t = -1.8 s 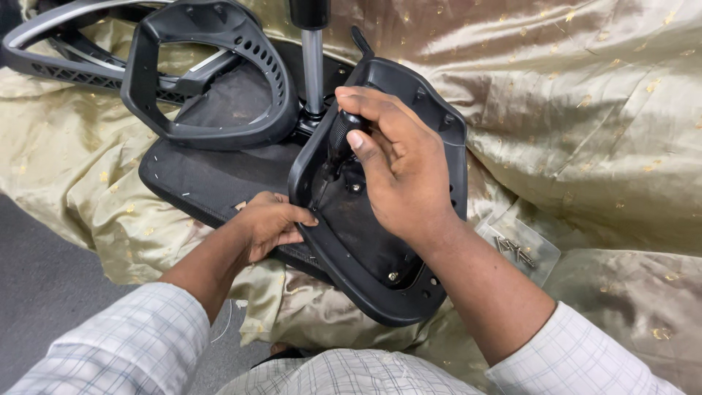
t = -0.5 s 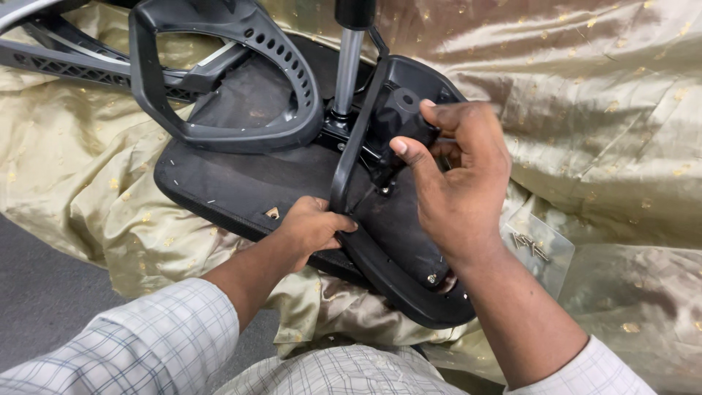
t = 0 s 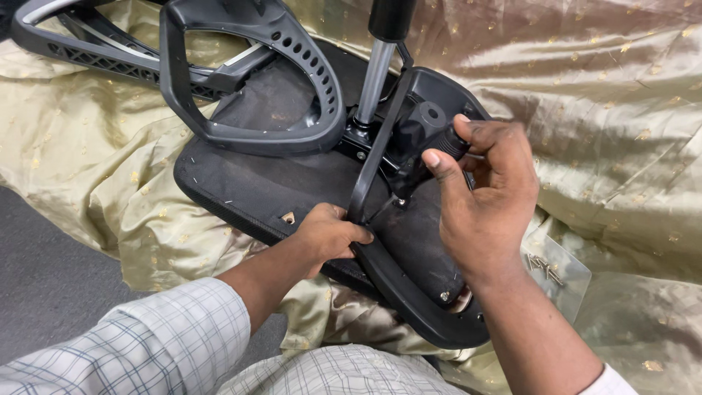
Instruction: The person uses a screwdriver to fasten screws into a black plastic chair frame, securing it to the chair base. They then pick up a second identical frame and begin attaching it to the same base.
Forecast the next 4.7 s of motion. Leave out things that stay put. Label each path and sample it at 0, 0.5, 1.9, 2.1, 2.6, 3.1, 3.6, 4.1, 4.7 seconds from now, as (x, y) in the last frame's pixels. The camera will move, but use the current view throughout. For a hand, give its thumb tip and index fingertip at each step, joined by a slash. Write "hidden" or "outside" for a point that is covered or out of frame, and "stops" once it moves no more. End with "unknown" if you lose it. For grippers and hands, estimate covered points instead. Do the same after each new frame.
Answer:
black-handled screwdriver: (422, 167) (420, 165) (414, 160) (409, 161) (403, 161) (407, 155) (415, 161) (407, 162) (406, 158)
right hand: (434, 156)/(461, 137) (429, 155)/(451, 126) (414, 146)/(447, 120) (417, 156)/(440, 127) (417, 158)/(441, 135) (407, 160)/(434, 123) (405, 156)/(442, 122) (416, 144)/(436, 118) (395, 146)/(420, 94)

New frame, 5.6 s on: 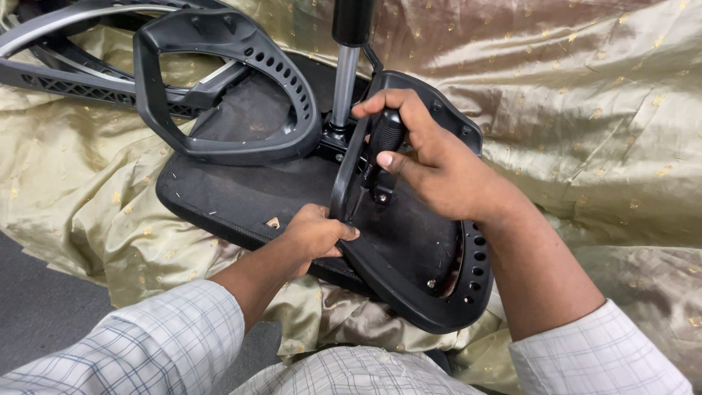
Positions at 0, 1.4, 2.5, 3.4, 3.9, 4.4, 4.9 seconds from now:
right hand: (378, 159)/(363, 109) (374, 145)/(372, 97) (381, 151)/(363, 100) (373, 153)/(379, 104) (361, 152)/(366, 101) (375, 153)/(371, 88) (389, 143)/(400, 97)

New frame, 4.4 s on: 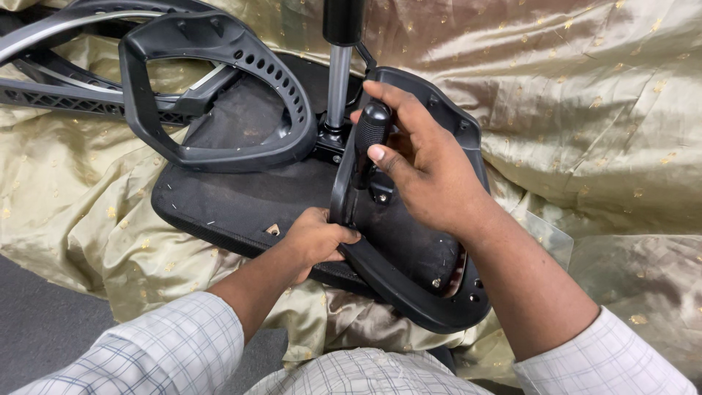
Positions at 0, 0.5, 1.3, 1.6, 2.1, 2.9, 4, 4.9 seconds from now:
black-handled screwdriver: (366, 154) (382, 152) (400, 151) (471, 217) (536, 304) (506, 259) (479, 229) (481, 231)
left hand: (357, 235)/(356, 230) (356, 234)/(357, 230) (348, 230)/(330, 210) (344, 227)/(316, 182) (449, 249)/(462, 231) (510, 283)/(494, 273) (484, 242)/(472, 245) (486, 245)/(473, 246)
right hand: (373, 154)/(368, 87) (388, 143)/(398, 95) (414, 133)/(434, 85) (490, 163)/(496, 138) (537, 230)/(527, 236) (553, 222)/(532, 230) (474, 275)/(465, 268) (480, 269)/(478, 266)

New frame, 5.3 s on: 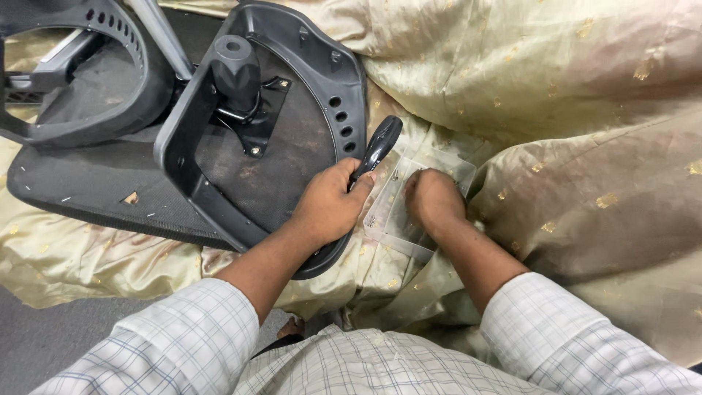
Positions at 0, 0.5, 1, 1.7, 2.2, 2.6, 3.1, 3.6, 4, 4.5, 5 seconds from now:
black-handled screwdriver: (367, 162) (313, 127) (256, 147) (245, 171) (245, 172) (245, 173) (246, 172) (244, 170) (245, 171) (252, 173) (333, 145)
black plastic armrest frame: (263, 137) (263, 137) (263, 137) (268, 130) (271, 132) (270, 132) (271, 131) (268, 131) (268, 130) (262, 129) (277, 130)
small metal screw: hidden (357, 132) (292, 170) (285, 205) (289, 204) (286, 205) (287, 207) (285, 205) (284, 206) (282, 208) (279, 211)
left hand: (372, 177)/(365, 177) (328, 145)/(324, 138) (279, 162)/(272, 165) (258, 184)/(253, 190) (259, 186)/(253, 193) (259, 187)/(251, 195) (258, 188)/(251, 194) (256, 188)/(252, 194) (257, 188)/(249, 195) (254, 191)/(256, 180) (263, 208)/(277, 205)
right hand: (410, 191)/(409, 194) (364, 130)/(366, 125) (295, 169)/(295, 167) (287, 204)/(284, 201) (295, 200)/(287, 201) (292, 209)/(285, 206) (292, 207)/(289, 204) (293, 205)/(285, 203) (289, 206)/(282, 204) (276, 159)/(279, 149) (352, 99)/(361, 79)

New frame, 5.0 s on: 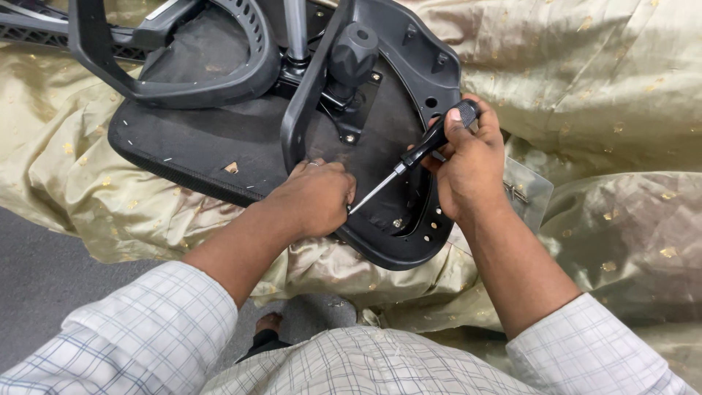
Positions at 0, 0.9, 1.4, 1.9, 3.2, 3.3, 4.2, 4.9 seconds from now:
black-handled screwdriver: (417, 155) (444, 147) (405, 137) (390, 135) (349, 135) (347, 143) (347, 136) (339, 138)
left hand: (336, 205)/(346, 204) (339, 198)/(349, 207) (328, 198)/(343, 195) (321, 200)/(344, 210) stops
right hand: (452, 115)/(460, 96) (480, 112)/(505, 83) (419, 108)/(453, 66) (400, 104)/(428, 49) (344, 119)/(347, 68) (336, 127)/(347, 81) (360, 111)/(346, 70) (333, 118)/(338, 76)

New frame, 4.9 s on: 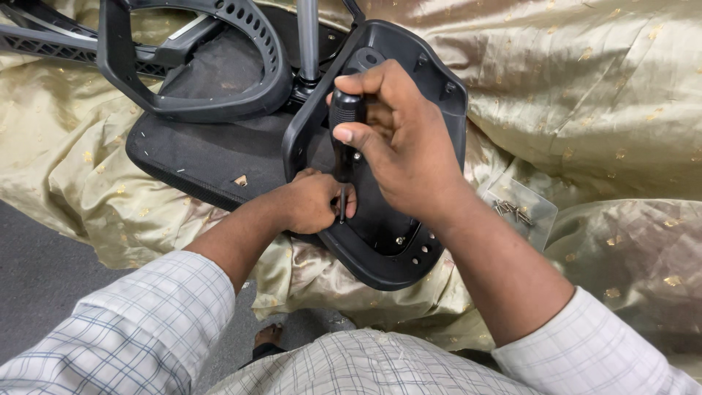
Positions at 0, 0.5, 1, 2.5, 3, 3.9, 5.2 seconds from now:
black-handled screwdriver: (344, 151) (353, 150) (363, 150) (362, 147) (363, 141) (361, 148) (359, 146)
right hand: (340, 133)/(345, 95) (353, 135)/(363, 88) (356, 142)/(365, 80) (366, 131)/(370, 77) (367, 127)/(376, 66) (348, 131)/(368, 69) (356, 131)/(350, 64)

